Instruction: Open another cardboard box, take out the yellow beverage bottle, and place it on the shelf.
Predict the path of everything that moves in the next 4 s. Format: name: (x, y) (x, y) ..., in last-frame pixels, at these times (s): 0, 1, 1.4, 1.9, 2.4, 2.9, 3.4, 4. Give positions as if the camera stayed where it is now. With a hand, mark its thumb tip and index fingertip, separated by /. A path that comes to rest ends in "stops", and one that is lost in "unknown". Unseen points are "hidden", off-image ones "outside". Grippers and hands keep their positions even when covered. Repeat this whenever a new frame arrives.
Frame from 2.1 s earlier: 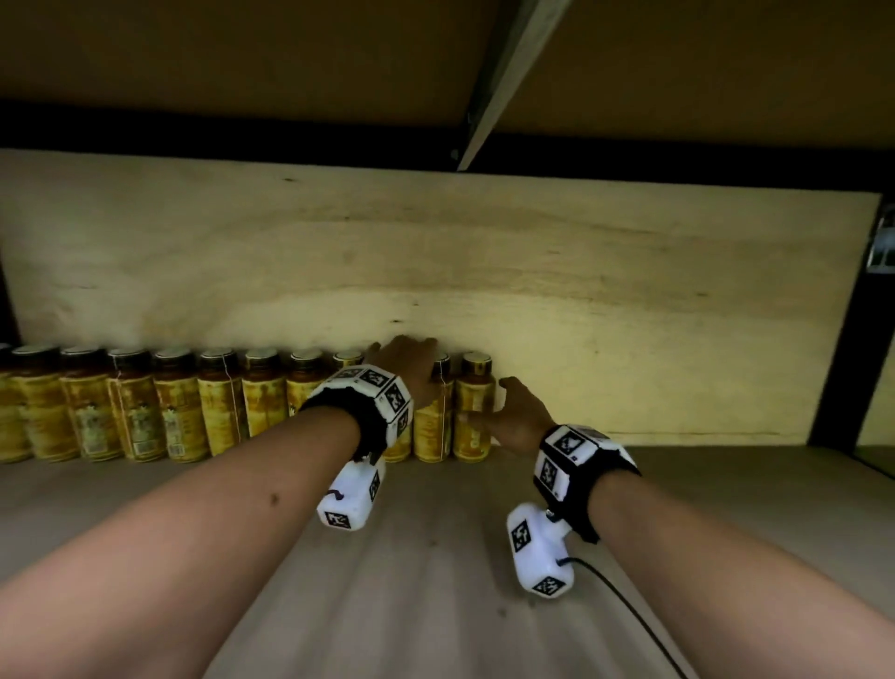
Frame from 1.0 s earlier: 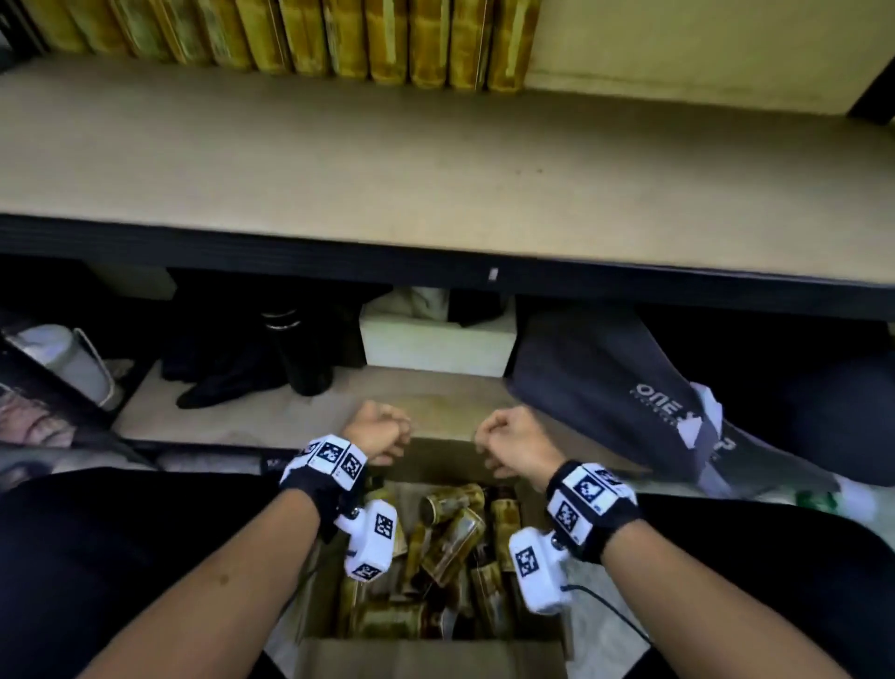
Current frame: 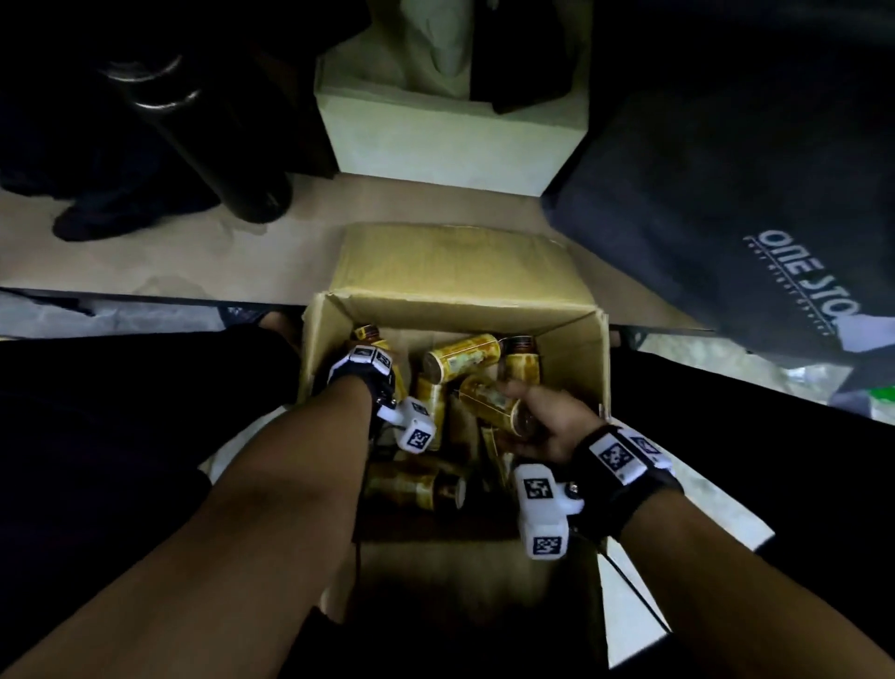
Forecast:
yellow beverage bottle: (380, 357) (447, 430) hidden hidden hidden hidden hidden hidden
yellow beverage bottle: (495, 406) (543, 369) hidden hidden hidden hidden hidden hidden
left hand: (397, 373)/(378, 349) (468, 360)/(461, 299) unknown
right hand: (493, 389)/(499, 397) (499, 387)/(506, 324) unknown

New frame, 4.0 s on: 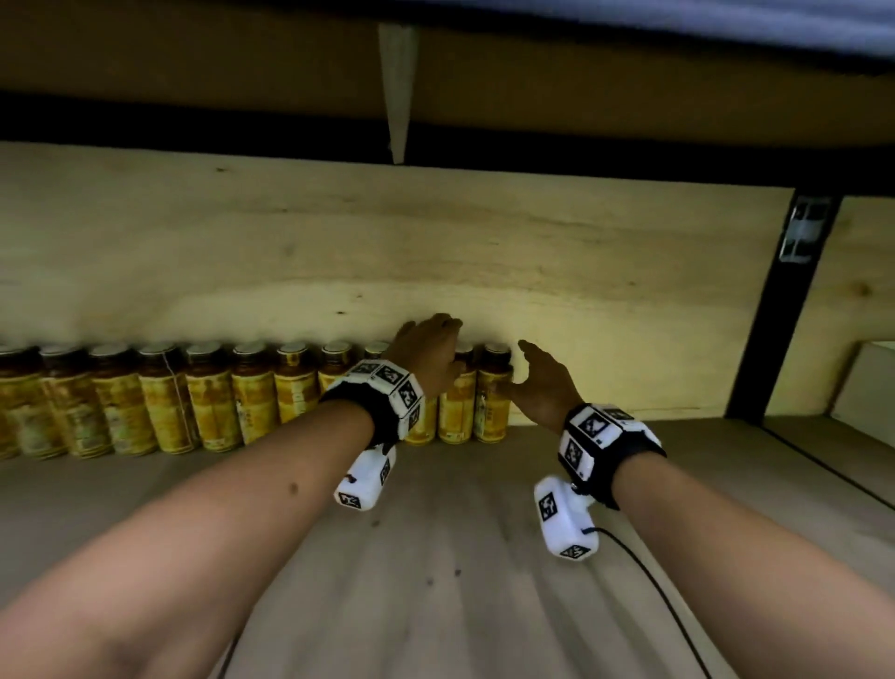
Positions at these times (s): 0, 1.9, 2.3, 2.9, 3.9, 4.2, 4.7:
yellow beverage bottle: hidden outside outside outside (334, 667) (344, 661) (560, 531)
yellow beverage bottle: hidden hidden outside outside outside outside (639, 565)
left hand: (463, 363)/(457, 318) outside outside outside outside/(332, 633) outside/(366, 517) (590, 557)/(560, 445)

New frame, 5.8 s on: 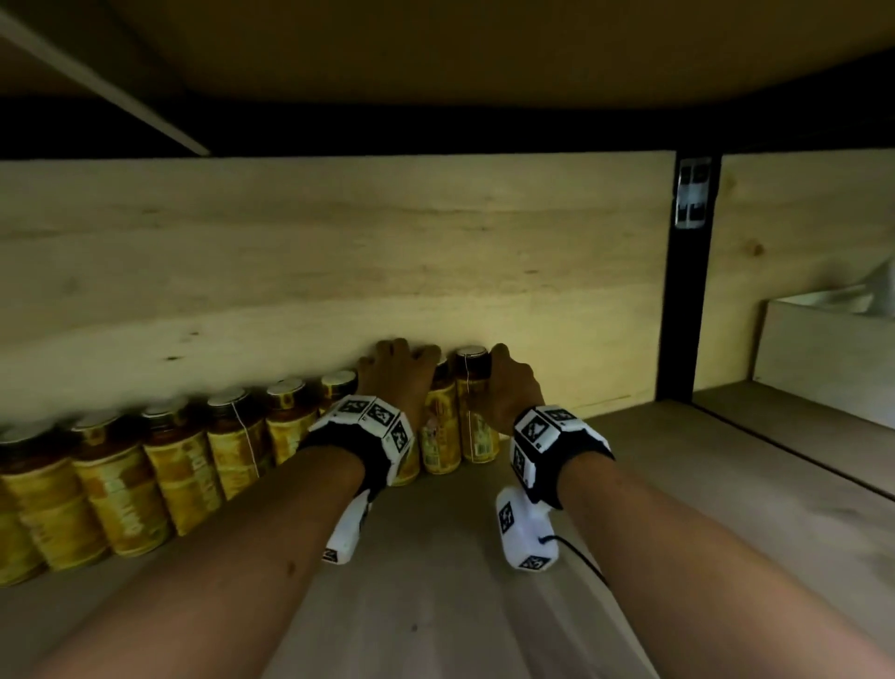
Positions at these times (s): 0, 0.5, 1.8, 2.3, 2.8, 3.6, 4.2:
yellow beverage bottle: (441, 419) (434, 430) hidden hidden hidden (431, 450) (431, 450)
yellow beverage bottle: (477, 406) (487, 432) stops
left hand: (435, 424)/(430, 350) (423, 404)/(419, 342) unknown
right hand: (464, 399)/(492, 366) (477, 427)/(494, 392) outside unknown

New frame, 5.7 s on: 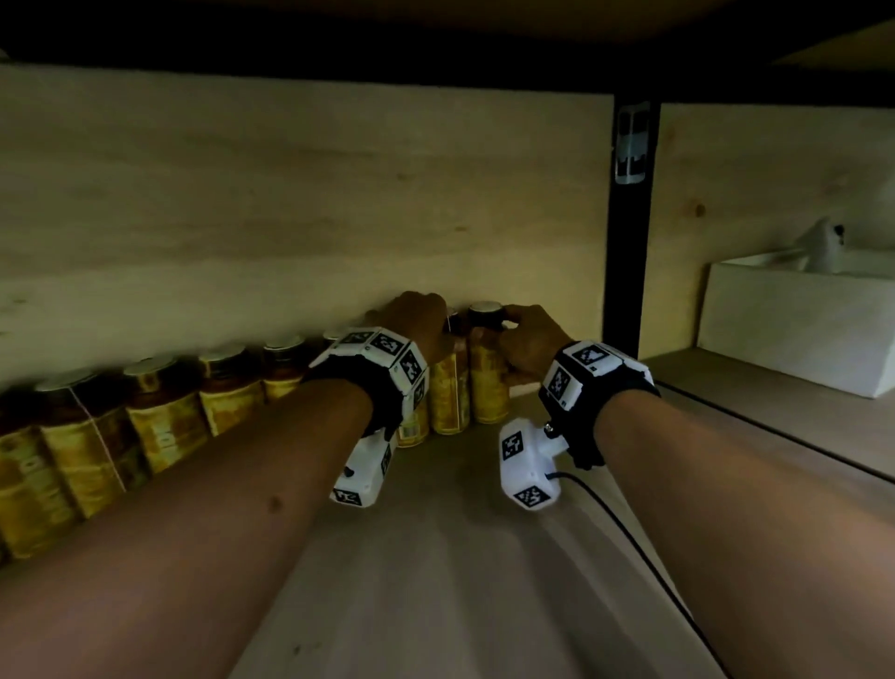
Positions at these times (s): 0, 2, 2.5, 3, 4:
right hand: (486, 336)/(493, 324) outside outside outside unknown

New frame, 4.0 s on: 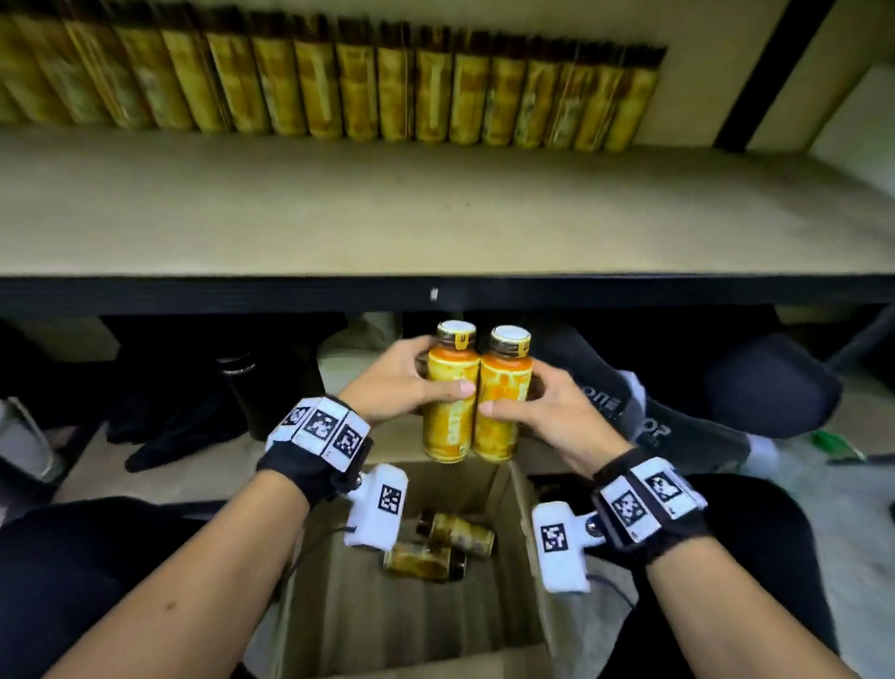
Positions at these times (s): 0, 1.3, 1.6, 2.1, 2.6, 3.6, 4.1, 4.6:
yellow beverage bottle: (450, 392) (688, 151) (684, 122) (664, 108) stops
yellow beverage bottle: (502, 393) (741, 166) (730, 143) (698, 109) stops
yellow beverage bottle: (424, 561) (424, 561) (424, 561) (424, 561) (424, 561) (424, 561) (440, 555) (383, 543)
yellow beverage bottle: (457, 532) (457, 532) (457, 532) (457, 532) (457, 532) (457, 532) (445, 520) (438, 532)
left hand: (470, 387)/(469, 353) (708, 148)/(731, 76) (696, 113)/(710, 51) (673, 99)/(690, 44) (695, 63)/(699, 21) (392, 474)/(395, 479) (423, 587)/(426, 554) (389, 553)/(381, 551)
right hand: (483, 407)/(490, 369) (723, 159)/(761, 128) (718, 138)/(752, 108) (693, 93)/(719, 78) (703, 118)/(734, 91) (448, 477)/(458, 473) (460, 525)/(459, 517) (443, 545)/(461, 527)

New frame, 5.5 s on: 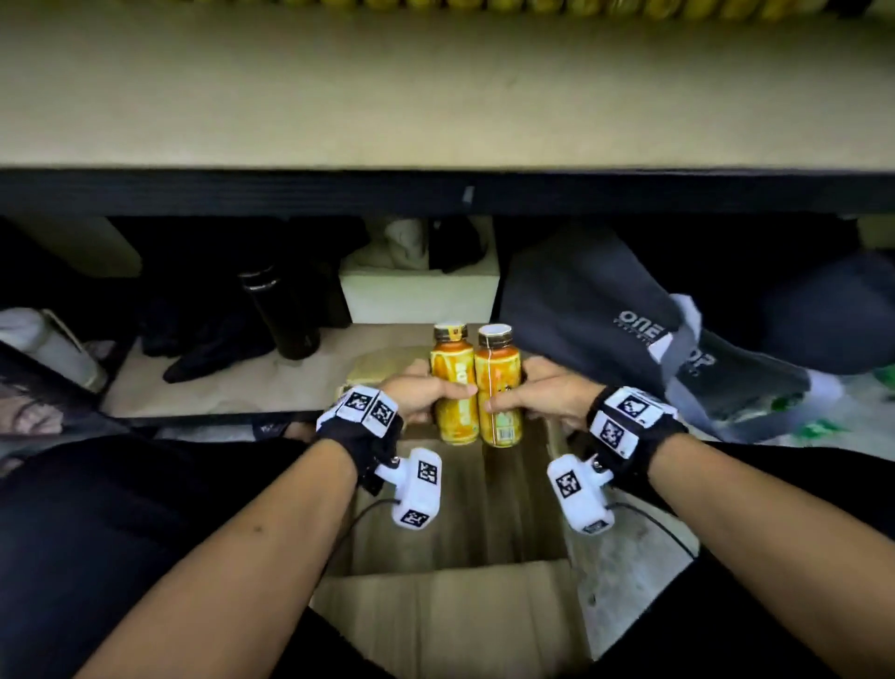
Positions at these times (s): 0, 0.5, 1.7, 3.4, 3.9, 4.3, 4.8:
yellow beverage bottle: (454, 384) (839, 6) outside hidden hidden hidden hidden
yellow beverage bottle: (499, 385) outside outside hidden hidden hidden hidden
open cardboard box: (447, 511) (447, 511) hidden (436, 521) (459, 516) (477, 512) (452, 518)
left hand: (477, 395)/(479, 377) (885, 54)/outside outside unknown
right hand: (486, 408)/(482, 386) (801, 136)/(837, 57) outside (546, 435)/(553, 442) unknown

